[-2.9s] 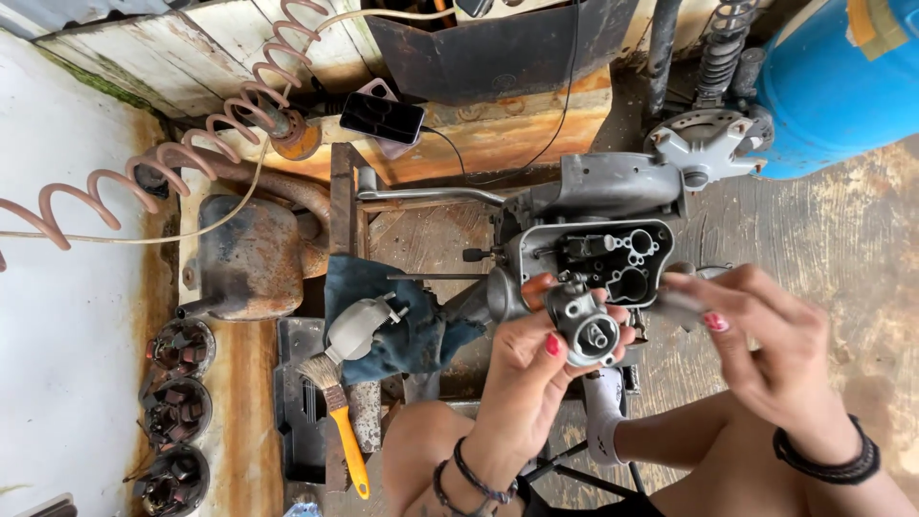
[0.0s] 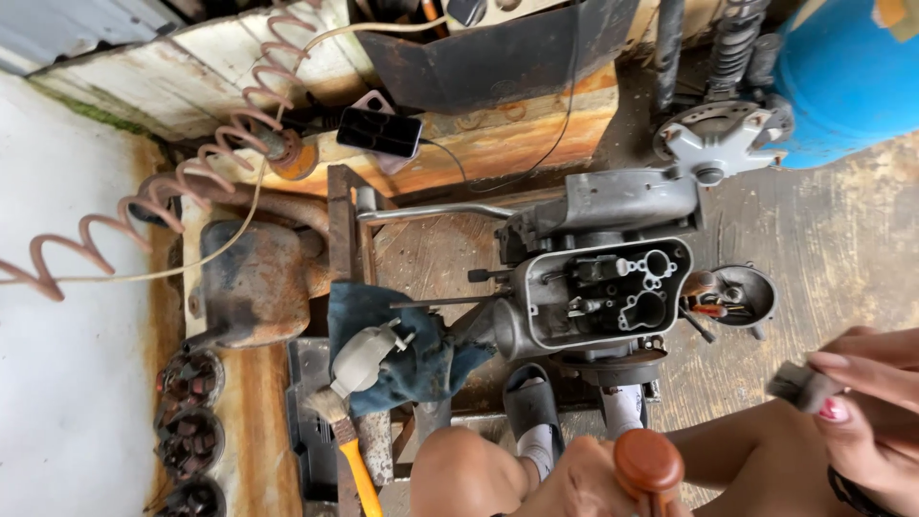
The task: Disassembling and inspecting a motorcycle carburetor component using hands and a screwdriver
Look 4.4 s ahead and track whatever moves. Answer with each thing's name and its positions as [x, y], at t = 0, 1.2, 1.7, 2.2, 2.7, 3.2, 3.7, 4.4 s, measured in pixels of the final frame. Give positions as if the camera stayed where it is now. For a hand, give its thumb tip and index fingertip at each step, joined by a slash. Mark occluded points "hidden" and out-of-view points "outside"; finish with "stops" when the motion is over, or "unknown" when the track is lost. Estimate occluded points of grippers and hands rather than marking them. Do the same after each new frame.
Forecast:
metal carburetor part with orange float: [650, 477] [663, 482] [648, 456] [633, 432] [618, 407] [618, 370] [599, 357] [630, 378]
small red-handled wire brush: [807, 388] [781, 376] [796, 376] [783, 372] [702, 428] [695, 396] [738, 379] [720, 384]
right hand: [831, 405]/[815, 352] [807, 399]/[794, 347] [818, 398]/[805, 344] [806, 397]/[786, 349] [734, 432]/[738, 398] [724, 425]/[723, 407] [771, 415]/[762, 388] [759, 406]/[754, 381]

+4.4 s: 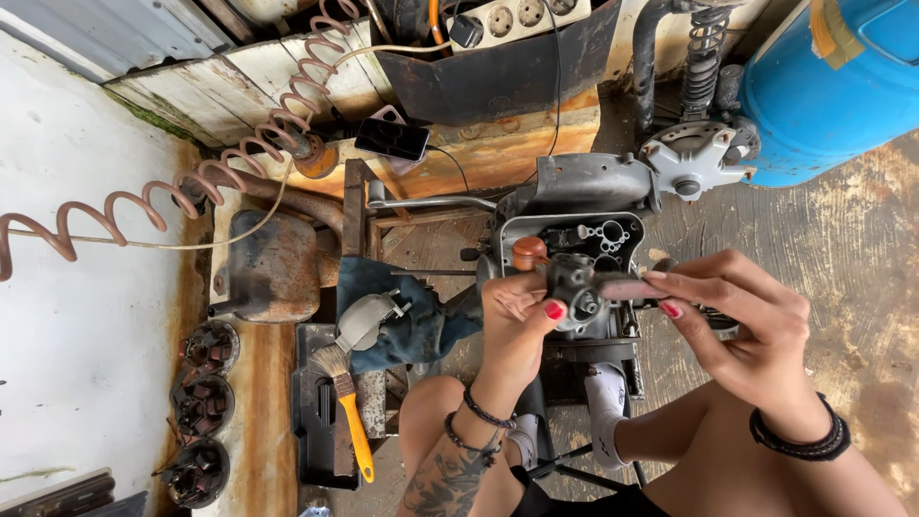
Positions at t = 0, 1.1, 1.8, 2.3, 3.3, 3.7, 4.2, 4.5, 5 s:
metal carburetor part with orange float: [569, 287] [568, 285] [573, 277] [558, 263] [540, 260] [540, 260] [539, 254] [527, 253] [562, 260]
small red-handled wire brush: [635, 289] [641, 303] [602, 347] [622, 299] [617, 284] [626, 261] [590, 289] [571, 295] [603, 272]
left hand: [563, 305]/[571, 291] [558, 294]/[581, 284] [569, 300]/[576, 280] [558, 291]/[575, 255] [538, 270]/[559, 236] [539, 271]/[554, 234] [534, 260]/[541, 227] [514, 258]/[526, 227] [550, 269]/[567, 222]
right hand: [663, 303]/[657, 283] [676, 300]/[661, 287] [646, 342]/[621, 326] [664, 294]/[644, 292] [665, 278]/[643, 273] [665, 275]/[650, 261] [619, 306]/[606, 281] [594, 314]/[577, 295] [604, 296]/[602, 277]

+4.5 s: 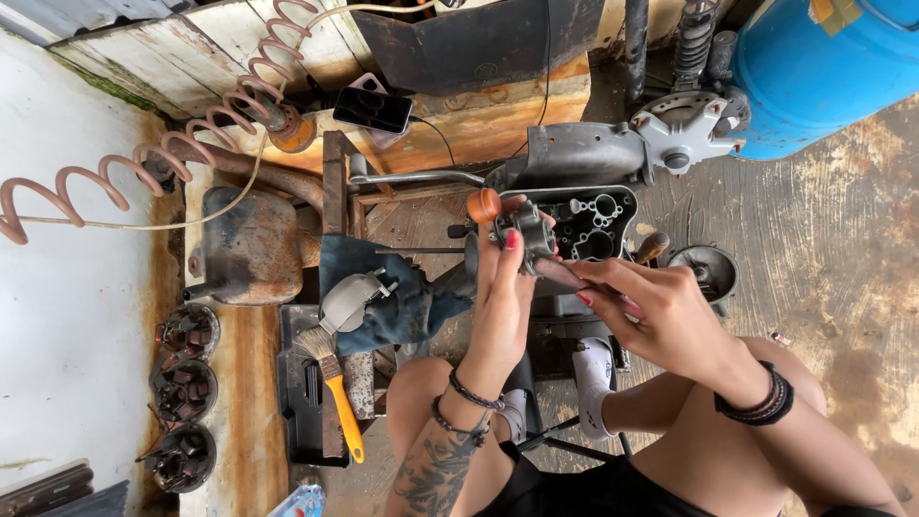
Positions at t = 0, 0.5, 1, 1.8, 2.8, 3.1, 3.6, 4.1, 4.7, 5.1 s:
metal carburetor part with orange float: [520, 231] [557, 238] [611, 251] [661, 277] [641, 177] [624, 154] [628, 144] [597, 170] [600, 169] [612, 179]
small red-handled wire brush: [566, 274] [599, 250] [712, 187] [842, 199] [763, 191] [690, 177] [757, 129] [711, 124] [649, 190] [679, 205]
left hand: [506, 236]/[518, 203] [545, 247]/[563, 197] [611, 267]/[588, 191] [616, 288]/[617, 201] [624, 190]/[632, 151] [633, 167]/[621, 131] [616, 180]/[566, 130] [576, 174]/[620, 107] [577, 164]/[643, 160] [597, 172]/[669, 161]
right hand: [589, 294]/[572, 275] [600, 275]/[598, 255] [652, 238]/[647, 201] [728, 260]/[707, 225] [669, 204]/[694, 169] [632, 190]/[696, 202] [672, 156]/[663, 167] [636, 162]/[634, 184] [654, 195]/[658, 190] [680, 205]/[708, 197]

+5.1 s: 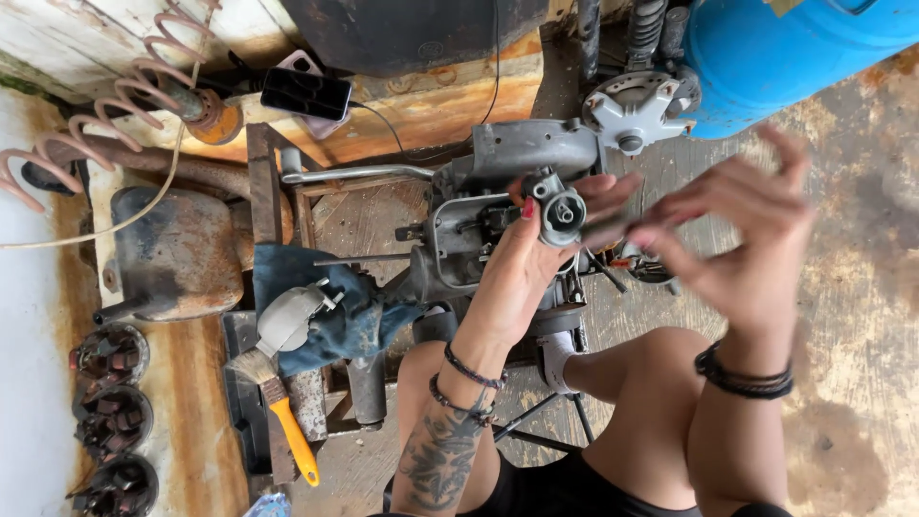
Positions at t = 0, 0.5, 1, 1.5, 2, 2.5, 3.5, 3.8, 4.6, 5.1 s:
metal carburetor part with orange float: [553, 208] [572, 219] [575, 221] [581, 226] [556, 226] [558, 224] [538, 221] [541, 222] [522, 226] [509, 225]
small red-handled wire brush: [625, 227] [670, 203] [675, 209] [695, 201] [665, 219] [652, 226] [645, 211] [654, 212] [586, 231] [580, 247]
left hand: [536, 204]/[612, 186] [559, 221]/[619, 203] [566, 234]/[598, 245] [565, 235]/[578, 251] [545, 233]/[584, 230] [551, 233]/[564, 234] [525, 229]/[551, 207] [523, 227]/[552, 213] [478, 193]/[540, 189] [467, 187]/[536, 175]
right hand: [625, 229]/[653, 217] [668, 225]/[680, 210] [668, 231]/[697, 200] [690, 227]/[718, 202] [655, 242]/[684, 215] [647, 244]/[683, 212] [636, 226]/[674, 205] [645, 233]/[680, 205] [590, 238]/[617, 244] [589, 251]/[616, 280]

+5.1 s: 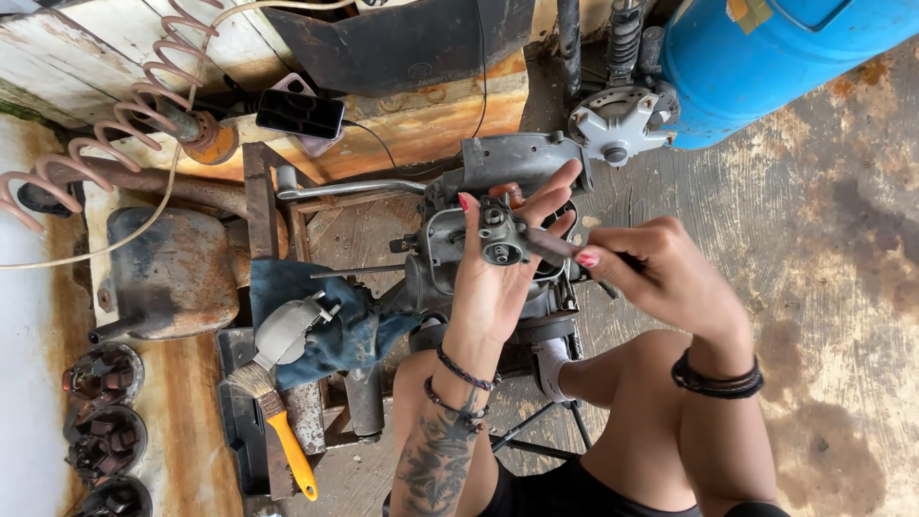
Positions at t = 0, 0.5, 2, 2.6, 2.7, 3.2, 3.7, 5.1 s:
metal carburetor part with orange float: [500, 231] [515, 234] [522, 210] [517, 217] [515, 218] [506, 228] [508, 228] [518, 217]
small red-handled wire brush: [567, 251] [566, 242] [577, 238] [560, 250] [578, 237] [581, 231] [575, 239] [587, 232]
left hand: [460, 197]/[524, 184] [472, 202]/[530, 189] [502, 213]/[558, 195] [510, 230]/[541, 196] [507, 235]/[542, 186] [491, 249]/[530, 189] [486, 248]/[531, 194] [491, 214]/[549, 203]
right hand: [576, 254]/[602, 282] [574, 247]/[589, 282] [585, 239]/[604, 226] [569, 256]/[592, 244] [577, 247]/[597, 239] [579, 245]/[598, 238] [572, 252]/[594, 245] [596, 240]/[626, 227]

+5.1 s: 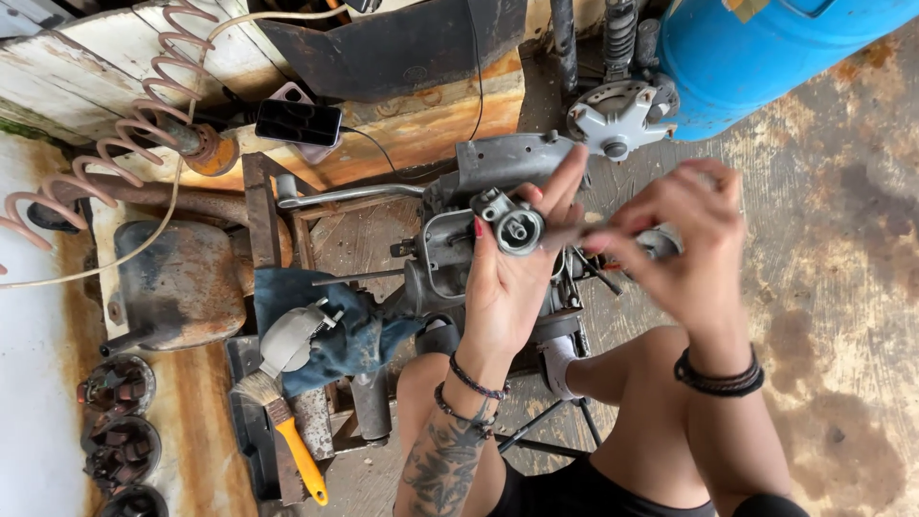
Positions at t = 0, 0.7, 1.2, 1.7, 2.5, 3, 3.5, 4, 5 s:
metal carburetor part with orange float: [508, 221] [518, 224] [495, 218] [521, 229] [519, 226] [532, 223] [534, 226] [535, 228] [523, 226]
small red-handled wire brush: [582, 233] [575, 276] [552, 313] [573, 298] [581, 261] [599, 231] stops
left hand: [482, 219]/[539, 207] [487, 226]/[565, 181] [474, 222]/[542, 164] [485, 230]/[568, 166] [498, 236]/[553, 198] [540, 230]/[554, 176] [522, 241]/[555, 180] [526, 249]/[557, 186] [512, 225]/[556, 201]
right hand: [590, 240]/[621, 227] [569, 261]/[562, 312] [546, 289]/[549, 338] [565, 271]/[547, 322] [595, 258]/[611, 251] [601, 225]/[623, 221] [598, 236]/[627, 231] [597, 239]/[626, 240] [588, 240]/[625, 240]

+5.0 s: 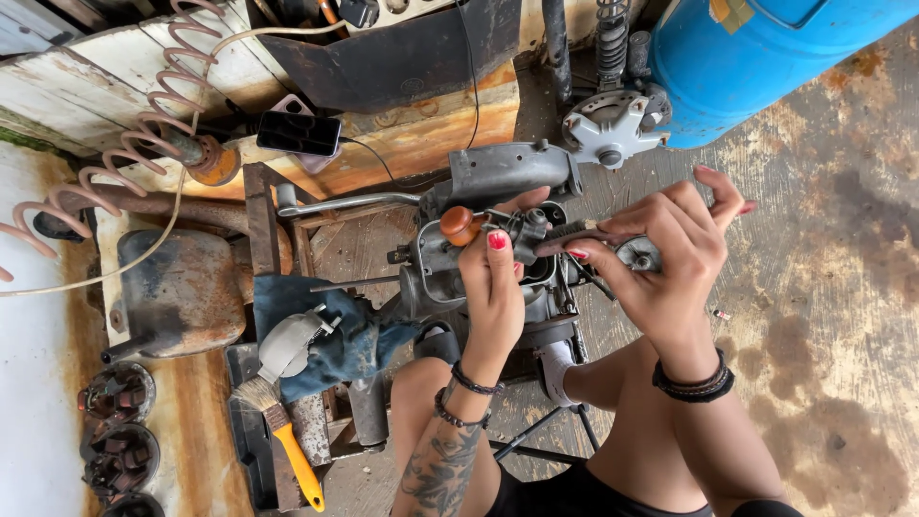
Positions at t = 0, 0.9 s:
small red-handled wire brush: [582, 240] [552, 270]
left hand: [498, 231]/[541, 207] [482, 225]/[506, 214]
right hand: [570, 243]/[608, 244] [559, 278]/[586, 259]

